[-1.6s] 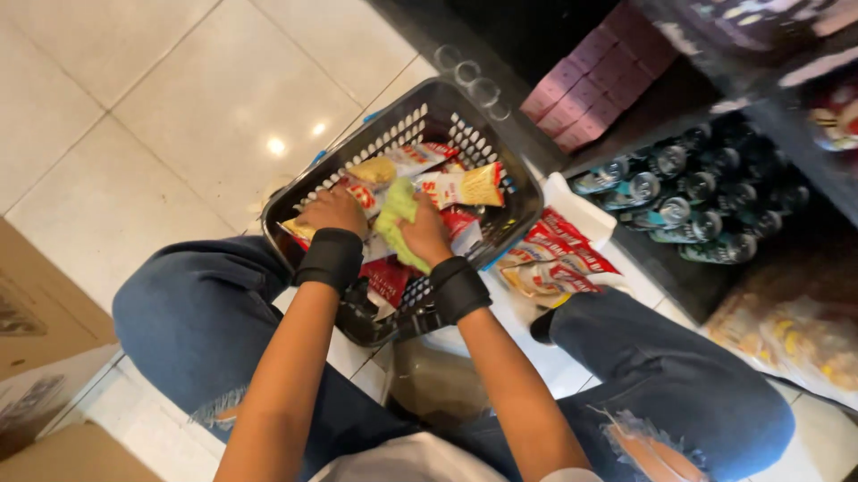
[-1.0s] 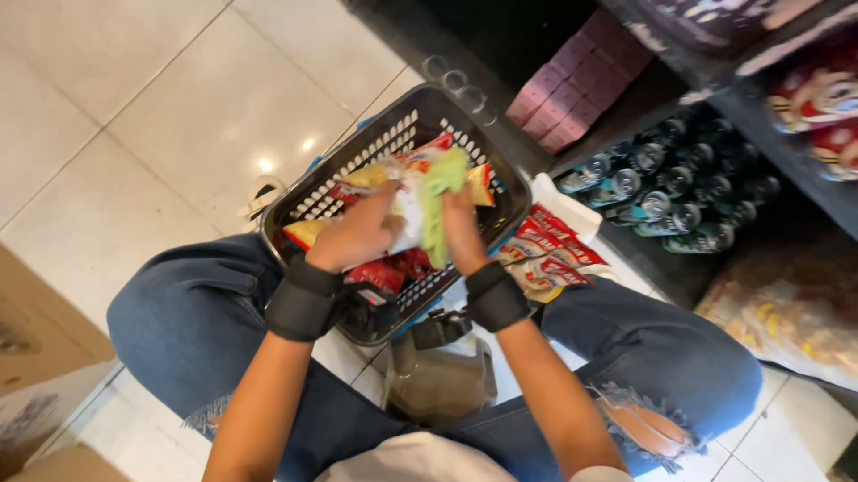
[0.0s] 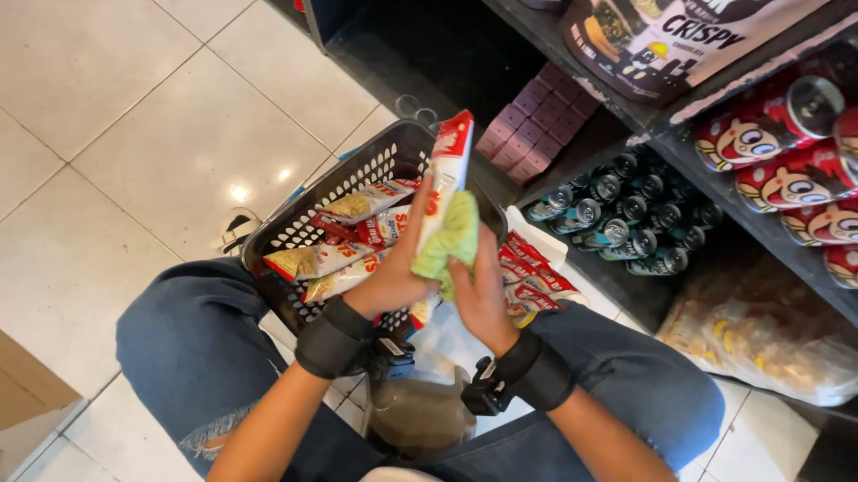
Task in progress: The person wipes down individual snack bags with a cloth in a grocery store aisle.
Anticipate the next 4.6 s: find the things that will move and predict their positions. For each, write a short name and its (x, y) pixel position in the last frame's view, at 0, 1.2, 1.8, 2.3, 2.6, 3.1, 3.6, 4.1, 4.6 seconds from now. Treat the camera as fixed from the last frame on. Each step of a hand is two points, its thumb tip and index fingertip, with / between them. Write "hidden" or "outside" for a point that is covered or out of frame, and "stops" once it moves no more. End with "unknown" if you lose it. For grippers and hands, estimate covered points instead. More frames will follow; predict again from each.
green cleaning cloth: (452, 237) (497, 227) (537, 224) (497, 228) (527, 214) (522, 220) (433, 260) (463, 240) (480, 227)
red and white Clover Bits snack bag: (441, 208) (447, 265) (468, 264) (452, 257) (459, 259) (455, 256) (385, 190) (419, 160) (418, 143)
left hand: (441, 281)/(428, 176) (460, 279)/(456, 215) (486, 290)/(476, 208) (464, 263)/(441, 197) (478, 265)/(455, 201) (475, 266)/(455, 197) (400, 192)/(352, 152) (429, 209)/(416, 175) (433, 219)/(415, 174)
right hand: (456, 255)/(469, 215) (465, 250)/(515, 173) (549, 196)/(533, 195) (472, 234)/(517, 194) (520, 207)/(531, 188) (510, 207)/(508, 197) (412, 281)/(434, 218) (446, 251)/(452, 214) (458, 242)/(460, 214)

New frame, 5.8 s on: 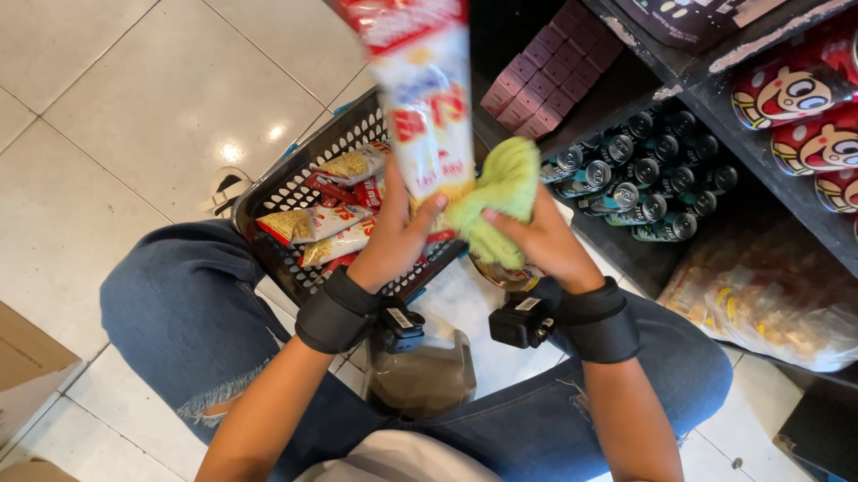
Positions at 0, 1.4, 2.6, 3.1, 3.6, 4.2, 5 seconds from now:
green cleaning cloth: (499, 198) (584, 255) (529, 244) (437, 171) (371, 187) (425, 161) (506, 175)
red and white Clover Bits snack bag: (429, 114) (561, 253) (528, 259) stops
red and white Clover Bits snack bag: (357, 162) (357, 162) (357, 162) (357, 162) (373, 179) (352, 158) (478, 141)
left hand: (443, 196)/(413, 139) (536, 238)/(535, 215) (496, 239)/(510, 220) (430, 197)/(430, 177) (360, 198)/(355, 182) (349, 138)/(347, 142) (479, 272)/(471, 260)
right hand: (488, 216)/(498, 170) (569, 258)/(595, 235) (542, 264)/(550, 236) (439, 199)/(452, 170) (369, 192)/(380, 163) (422, 153)/(417, 148) (490, 166)/(494, 144)

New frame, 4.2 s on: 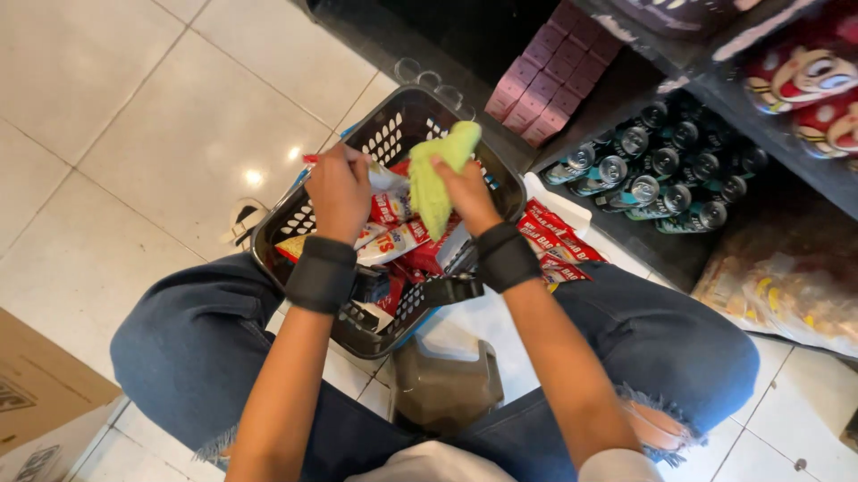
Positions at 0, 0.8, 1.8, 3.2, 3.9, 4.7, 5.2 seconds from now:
green cleaning cloth: (437, 171) (518, 180) (479, 204) (522, 178) (495, 217) (627, 137) (493, 180)
red and white Clover Bits snack bag: (367, 174) (491, 146) (454, 176) (452, 245) (463, 236) (486, 186) (433, 211)
left hand: (360, 158)/(358, 162) (498, 282)/(489, 270) (449, 247)/(423, 171) (478, 258)/(450, 185) (475, 267)/(465, 205) (474, 243)/(451, 189) (447, 235)/(425, 183)
right hand: (433, 164)/(429, 159) (500, 173)/(503, 149) (455, 220)/(469, 174) (497, 194)/(498, 167) (490, 234)/(492, 174) (640, 143)/(643, 110) (467, 199)/(473, 170)

